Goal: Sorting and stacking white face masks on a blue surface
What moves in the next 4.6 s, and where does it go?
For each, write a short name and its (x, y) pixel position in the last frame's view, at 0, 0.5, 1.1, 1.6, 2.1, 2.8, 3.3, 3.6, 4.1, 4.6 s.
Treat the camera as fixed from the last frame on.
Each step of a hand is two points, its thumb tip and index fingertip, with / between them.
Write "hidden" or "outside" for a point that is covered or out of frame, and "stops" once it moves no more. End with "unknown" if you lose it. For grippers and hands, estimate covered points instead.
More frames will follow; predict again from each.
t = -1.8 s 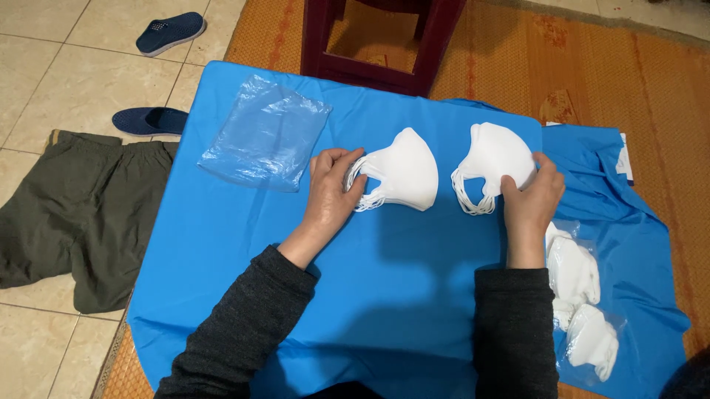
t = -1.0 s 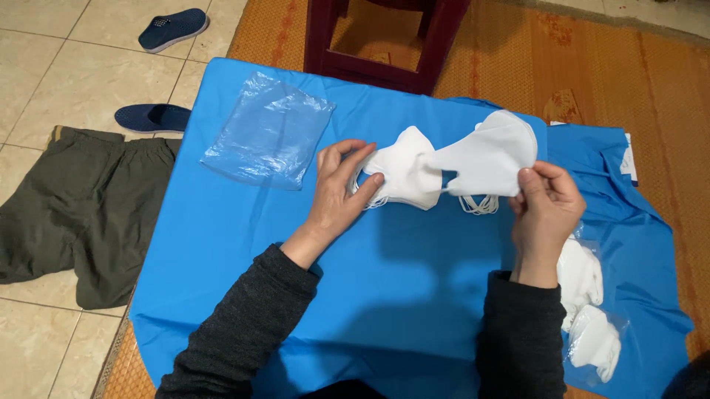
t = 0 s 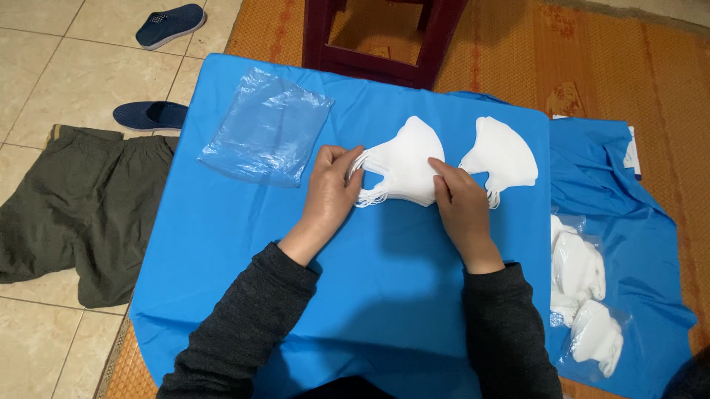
white face mask: (503, 153) (503, 153) (503, 153) (498, 152) (452, 159) (419, 154) (410, 160) stops
left hand: (357, 171)/(359, 148) (364, 171)/(357, 146) (364, 167)/(361, 144) (364, 168)/(363, 147) (400, 203)/(384, 140) (358, 161)/(356, 132) (360, 169)/(361, 145) (364, 171)/(360, 145) stops
right hand: (438, 178)/(431, 159) (492, 166)/(493, 153) (511, 176)/(540, 157) (513, 173)/(522, 172) (472, 181)/(492, 178) (442, 176)/(438, 155) (432, 175)/(431, 157) (446, 172)/(450, 163) (517, 175)/(546, 153) (516, 174)/(542, 151)

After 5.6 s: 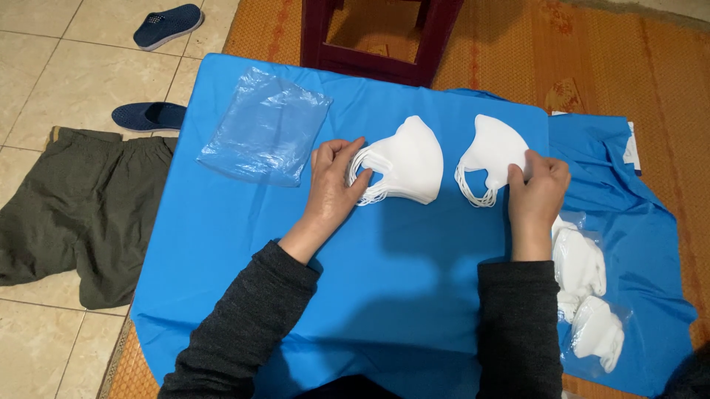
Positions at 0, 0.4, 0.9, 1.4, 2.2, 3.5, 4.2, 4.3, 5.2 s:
white face mask: (496, 150) (496, 149) (498, 148) (476, 153) (411, 156) (409, 161) (409, 161) (409, 161) hidden
white face mask: hidden hidden hidden hidden (501, 149) (501, 149) (496, 149) (492, 150) (422, 149)
left hand: (367, 172)/(362, 139) (367, 172)/(363, 140) (369, 175)/(364, 142) (386, 181)/(373, 133) (360, 167)/(360, 140) (369, 170)/(363, 140) (372, 172)/(365, 141) (374, 171)/(366, 140) (364, 168)/(360, 135)
right hand: (516, 170)/(530, 155) (511, 170)/(527, 166) (520, 170)/(524, 148) (504, 173)/(510, 151) (436, 178)/(437, 157) (505, 171)/(542, 148) (532, 157)/(536, 158) (532, 157)/(536, 158) (453, 168)/(462, 144)

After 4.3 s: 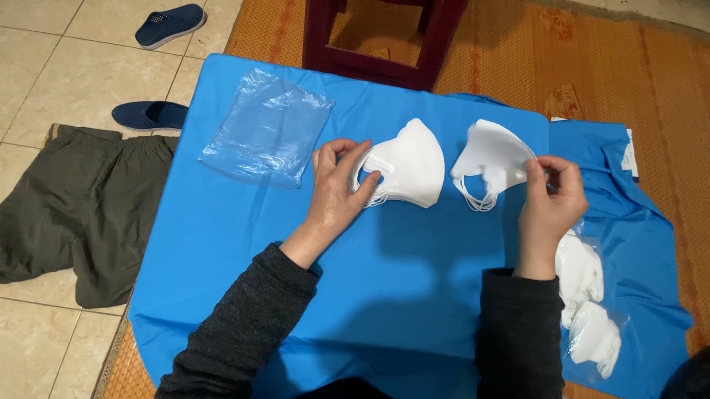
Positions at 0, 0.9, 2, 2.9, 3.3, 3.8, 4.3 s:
white face mask: (494, 155) (424, 152) (409, 161) stops
left hand: (377, 174)/(369, 143) (366, 170)/(362, 138) (360, 181)/(364, 150) (368, 173)/(362, 143) stops
right hand: (533, 162)/(537, 163) (455, 172)/(464, 148) (438, 180)/(432, 161) (503, 176)/(536, 152) (504, 180)/(530, 166) (513, 178)/(530, 174) (515, 179)/(531, 172)

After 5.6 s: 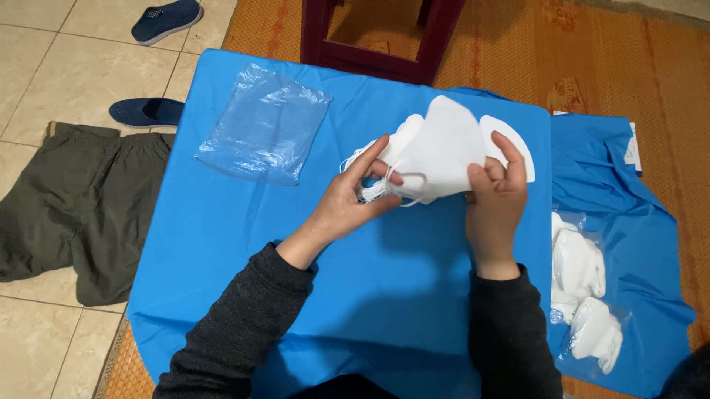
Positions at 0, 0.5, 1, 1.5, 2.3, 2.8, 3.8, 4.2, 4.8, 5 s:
white face mask: (444, 151) (417, 148) (411, 156) (411, 156) (411, 156) (411, 156) (411, 156) (411, 156) hidden hidden
white face mask: (507, 142) (507, 142) (507, 142) (507, 142) (495, 150) (494, 150) (510, 152) (480, 157) (425, 146) (417, 149)
left hand: (396, 201)/(382, 135) (359, 159)/(358, 129) (360, 173)/(362, 142) (369, 171)/(362, 139) (368, 169)/(363, 136) (369, 171)/(364, 137) (372, 170)/(366, 138) (392, 196)/(383, 136) (365, 163)/(357, 129) (362, 164)/(361, 135)
right hand: (475, 167)/(497, 141) (446, 167)/(444, 149) (435, 175)/(431, 159) (512, 165)/(519, 149) (511, 176)/(526, 164) (514, 176)/(526, 163) (535, 164)/(551, 140) (517, 182)/(541, 152) (453, 172)/(462, 149) (447, 174)/(450, 153)

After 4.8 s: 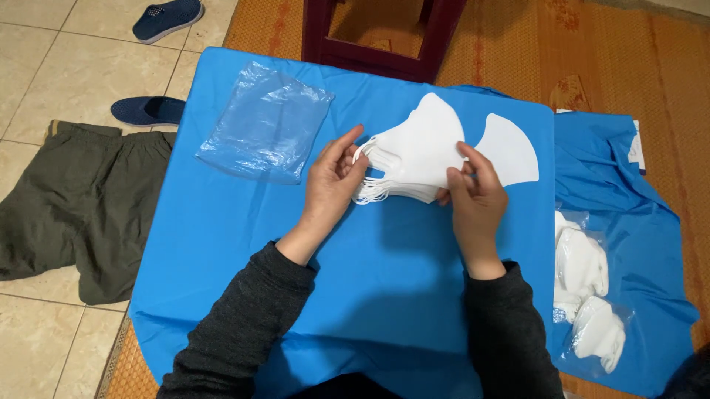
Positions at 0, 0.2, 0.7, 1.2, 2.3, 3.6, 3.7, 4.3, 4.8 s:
white face mask: (425, 144) (417, 148) (412, 154) (412, 155) (412, 155) hidden hidden hidden hidden
white face mask: (508, 149) (508, 149) (508, 149) (508, 149) (497, 138) (418, 149) (418, 149) (413, 153) hidden
left hand: (364, 161)/(357, 127) (362, 163)/(361, 134) (360, 170)/(361, 141) (368, 169)/(363, 139) (375, 172)/(369, 139) (361, 157)/(359, 126) (360, 156)/(357, 126) (377, 164)/(362, 132) (402, 142)/(379, 122)
right hand: (454, 170)/(462, 148) (447, 173)/(450, 151) (440, 177)/(436, 158) (512, 163)/(519, 149) (513, 160)/(524, 157) (449, 167)/(442, 151) (447, 167)/(439, 151) (440, 169)/(458, 145) (430, 171)/(449, 148)

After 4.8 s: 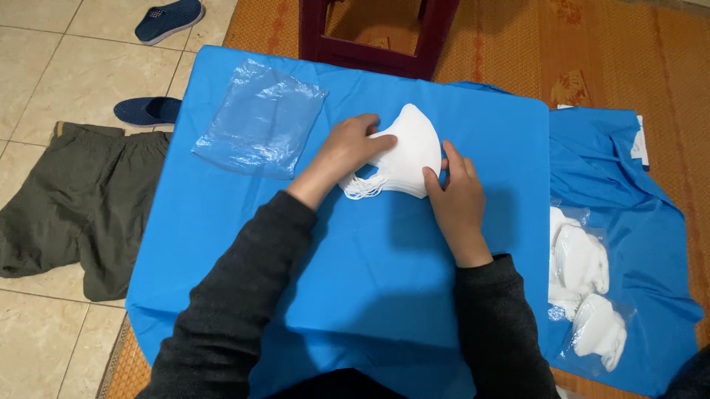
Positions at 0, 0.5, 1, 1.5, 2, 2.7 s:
stack of white face masks: (408, 154) (408, 154) (407, 164) (408, 164) (408, 165) (402, 174)
left hand: (398, 139)/(376, 119) (409, 148)/(393, 142) (399, 185)/(397, 148) (403, 190)/(400, 144) (402, 186)/(400, 148) (355, 196)/(362, 167)
right hand: (427, 168)/(446, 145) (427, 171)/(448, 142) (414, 185)/(439, 129) (408, 186)/(445, 132) (403, 185)/(437, 138) (411, 182)/(444, 127)

